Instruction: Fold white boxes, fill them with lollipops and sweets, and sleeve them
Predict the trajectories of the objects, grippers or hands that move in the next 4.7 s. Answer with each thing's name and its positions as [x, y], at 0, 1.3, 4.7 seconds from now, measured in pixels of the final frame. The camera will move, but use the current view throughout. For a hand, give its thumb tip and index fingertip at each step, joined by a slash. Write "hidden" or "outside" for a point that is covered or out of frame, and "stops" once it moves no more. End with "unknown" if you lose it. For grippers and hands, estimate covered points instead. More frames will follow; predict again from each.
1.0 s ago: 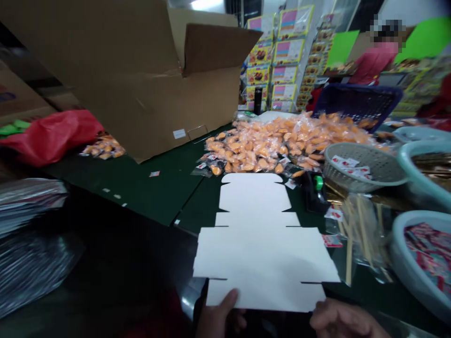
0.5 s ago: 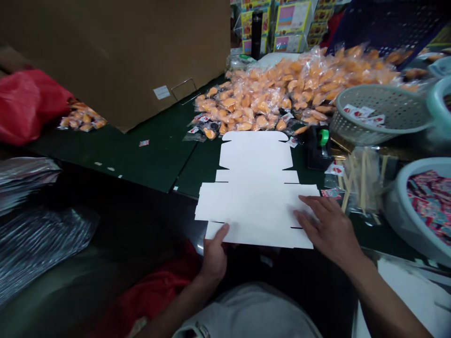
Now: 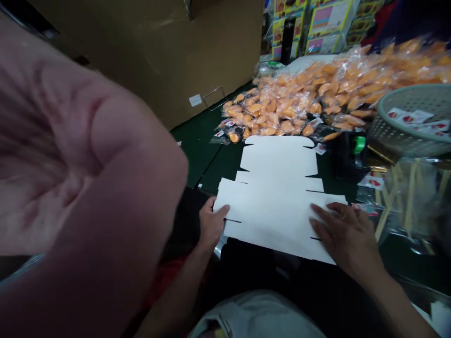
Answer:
right hand: [315, 222]/[314, 207] [331, 252]/[329, 247] [281, 223]/[281, 204]

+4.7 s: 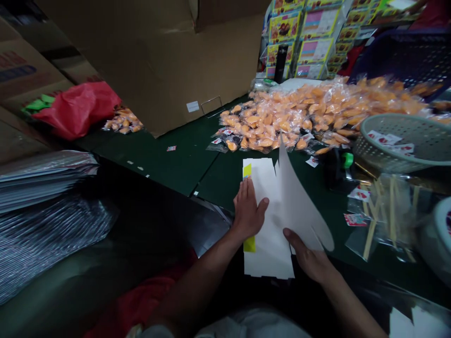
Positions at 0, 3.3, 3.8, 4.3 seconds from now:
white folding box with yellow sides: [269, 216] [257, 201] [263, 204] [277, 204]
left hand: [268, 198]/[252, 179] [225, 229]/[237, 223] [243, 224]/[245, 226] [254, 212]/[254, 218]

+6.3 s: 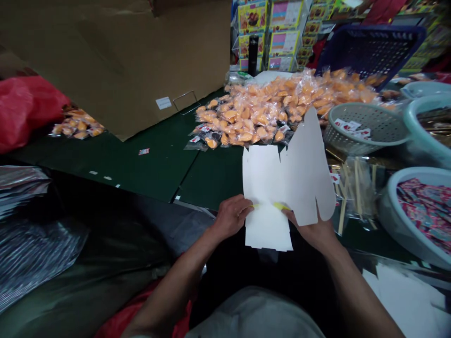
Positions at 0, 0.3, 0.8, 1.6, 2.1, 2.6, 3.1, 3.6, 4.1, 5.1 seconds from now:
white folding box with yellow sides: [266, 188] [268, 188] [268, 186] [270, 180] [271, 178] [270, 178] [269, 176] [269, 173] [268, 172] [264, 179]
left hand: [252, 207]/[252, 210] [252, 208]/[253, 213] [249, 209]/[255, 202] [254, 197]/[251, 210] [254, 196]/[250, 208] [256, 196]/[256, 190] [281, 211]/[278, 203] [279, 208]/[276, 200] [283, 212]/[280, 203] [266, 219]/[277, 215]
right hand: [286, 211]/[291, 205] [286, 210]/[293, 197] [285, 206]/[292, 202] [297, 208]/[291, 203] [293, 208]/[291, 196] [289, 204]/[290, 201] [289, 212]/[288, 204] [287, 212]/[287, 203] stops

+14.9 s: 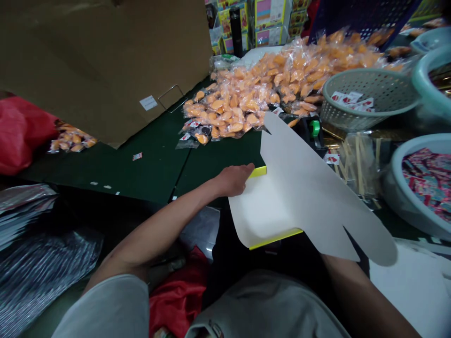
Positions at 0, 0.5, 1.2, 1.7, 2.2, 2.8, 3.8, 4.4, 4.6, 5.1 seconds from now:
white folding box with yellow sides: [266, 205] [258, 190] [240, 176] [236, 171] [242, 174] [234, 176] [199, 177] [224, 177] stops
wooden stick in clear wrapper: hidden hidden [367, 186] [351, 207] [243, 206] [222, 184] [180, 180] stops
wrapped orange sweet: hidden hidden hidden hidden hidden hidden hidden [276, 157] [274, 181] [267, 188]
left hand: [243, 183]/[250, 174] [236, 171]/[244, 163] [215, 170]/[213, 172] [212, 172]/[209, 169] [212, 175]/[213, 168] [220, 180]/[212, 163] [200, 204]/[205, 192] [224, 201]/[227, 189] stops

